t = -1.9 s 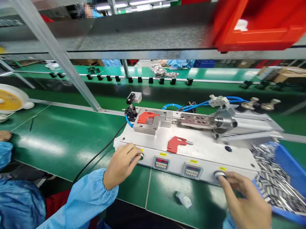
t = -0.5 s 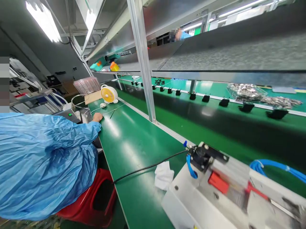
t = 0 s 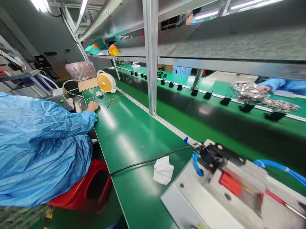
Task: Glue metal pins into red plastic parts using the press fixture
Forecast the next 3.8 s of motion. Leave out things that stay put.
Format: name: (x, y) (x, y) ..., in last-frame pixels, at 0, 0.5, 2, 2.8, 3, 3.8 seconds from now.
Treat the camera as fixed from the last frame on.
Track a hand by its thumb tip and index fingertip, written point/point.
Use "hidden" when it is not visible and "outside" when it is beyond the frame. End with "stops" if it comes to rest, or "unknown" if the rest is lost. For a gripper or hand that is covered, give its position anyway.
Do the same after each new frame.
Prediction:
red plastic part with metal pin: outside outside outside hidden hidden (112, 182)

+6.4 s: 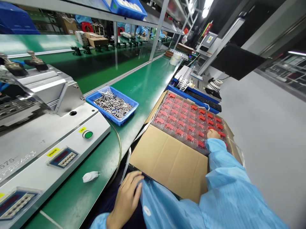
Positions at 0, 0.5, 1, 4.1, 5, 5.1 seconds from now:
red plastic pistol-shaped part: hidden hidden hidden (110, 168) (28, 219) (28, 218)
white glue bottle: (90, 177) (90, 177) (90, 177) (90, 177) (84, 159) (87, 159)
left hand: (137, 186)/(144, 177) (144, 158)/(154, 151) (144, 162)/(151, 151) (62, 216)/(64, 188) (13, 225)/(43, 213) (13, 224)/(42, 210)
right hand: (202, 129)/(204, 128) (203, 131)/(207, 132) (209, 124)/(212, 123) (111, 165)/(116, 161) (76, 168)/(78, 165) (75, 168)/(79, 163)

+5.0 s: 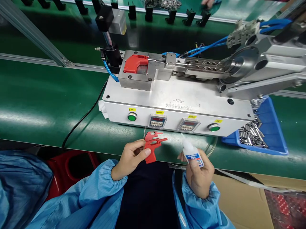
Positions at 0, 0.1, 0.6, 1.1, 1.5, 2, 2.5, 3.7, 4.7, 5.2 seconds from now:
red plastic pistol-shaped part: (152, 148) (152, 148) (154, 148) (153, 148) (153, 148) (155, 151) (155, 150) (153, 150) (142, 153) (150, 151)
white glue bottle: (192, 153) (194, 156) (192, 161) (191, 162) (195, 160) (205, 153) (205, 155) (183, 146) (179, 145) (179, 145)
left hand: (152, 147)/(153, 151) (152, 146)/(154, 150) (153, 148)/(153, 152) (152, 149)/(155, 149) (153, 147)/(153, 151) (154, 150)/(151, 157) (155, 149)/(151, 157) (153, 148)/(156, 146) (143, 150)/(146, 145) (151, 148)/(153, 148)
right hand: (191, 158)/(183, 150) (189, 156)/(187, 151) (181, 155)/(182, 156) (180, 155)/(182, 157) (184, 156)/(184, 151) (200, 146)/(196, 148) (196, 149)/(195, 149) (178, 146)/(181, 141) (235, 120)/(239, 121) (254, 146)/(255, 145)

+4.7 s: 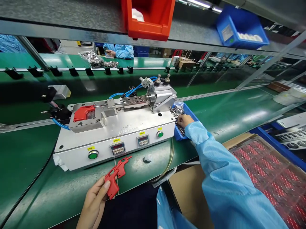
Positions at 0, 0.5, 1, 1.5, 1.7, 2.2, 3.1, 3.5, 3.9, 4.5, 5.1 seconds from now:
red plastic pistol-shaped part: (112, 182) (116, 175) (117, 179) (118, 179) (119, 179) (117, 181) (113, 178) (113, 181) (114, 185) (111, 179) (107, 178)
metal pin: hidden (176, 133) (141, 162) (141, 162) (139, 162) (136, 165) (132, 173) (131, 176) (133, 181) (131, 174) (123, 172)
left hand: (111, 178)/(116, 173) (115, 171)/(120, 171) (116, 171)/(121, 176) (118, 172)/(123, 178) (118, 173)/(121, 180) (118, 173)/(119, 183) (118, 175)/(118, 170) (117, 178)/(119, 174) (118, 183)/(120, 178) (115, 173)/(118, 172) (107, 178)/(113, 169)
right hand: (173, 121)/(176, 120) (169, 134)/(172, 133) (138, 162)/(142, 161) (141, 162)/(140, 158) (139, 161)/(141, 161) (135, 165)/(135, 163) (132, 172)/(128, 169) (131, 175)/(129, 176) (131, 180)/(127, 183) (130, 174)/(128, 174) (125, 172)/(125, 172)

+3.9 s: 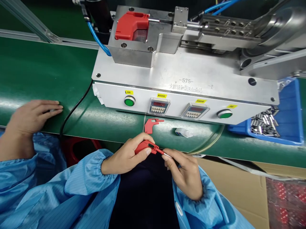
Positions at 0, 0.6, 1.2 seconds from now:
red plastic pistol-shaped part: (146, 147) (145, 142) (141, 137)
metal pin: (167, 155) (168, 148) (162, 144)
left hand: (151, 148)/(153, 144) (151, 139)/(153, 138) (141, 137)/(148, 131)
right hand: (165, 153)/(159, 152) (167, 148)/(164, 146) (167, 147)/(162, 143)

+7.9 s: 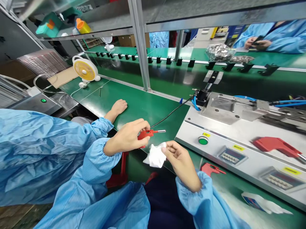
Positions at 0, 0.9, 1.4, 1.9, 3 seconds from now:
red plastic pistol-shaped part: (146, 134) (158, 145) (160, 142) (161, 141) (161, 151)
metal pin: (162, 131) (177, 143) (181, 140) (181, 139) (181, 142)
white wiping cloth: (156, 155) (172, 158) (170, 154) (170, 153) (175, 155)
left hand: (146, 135)/(147, 132) (160, 146)/(162, 143) (164, 147)/(162, 141) (164, 146)/(162, 139) (167, 151)/(164, 148)
right hand: (161, 144)/(161, 148) (172, 146)/(166, 149) (169, 142)/(171, 146) (171, 141)/(170, 143) (175, 145)/(172, 146)

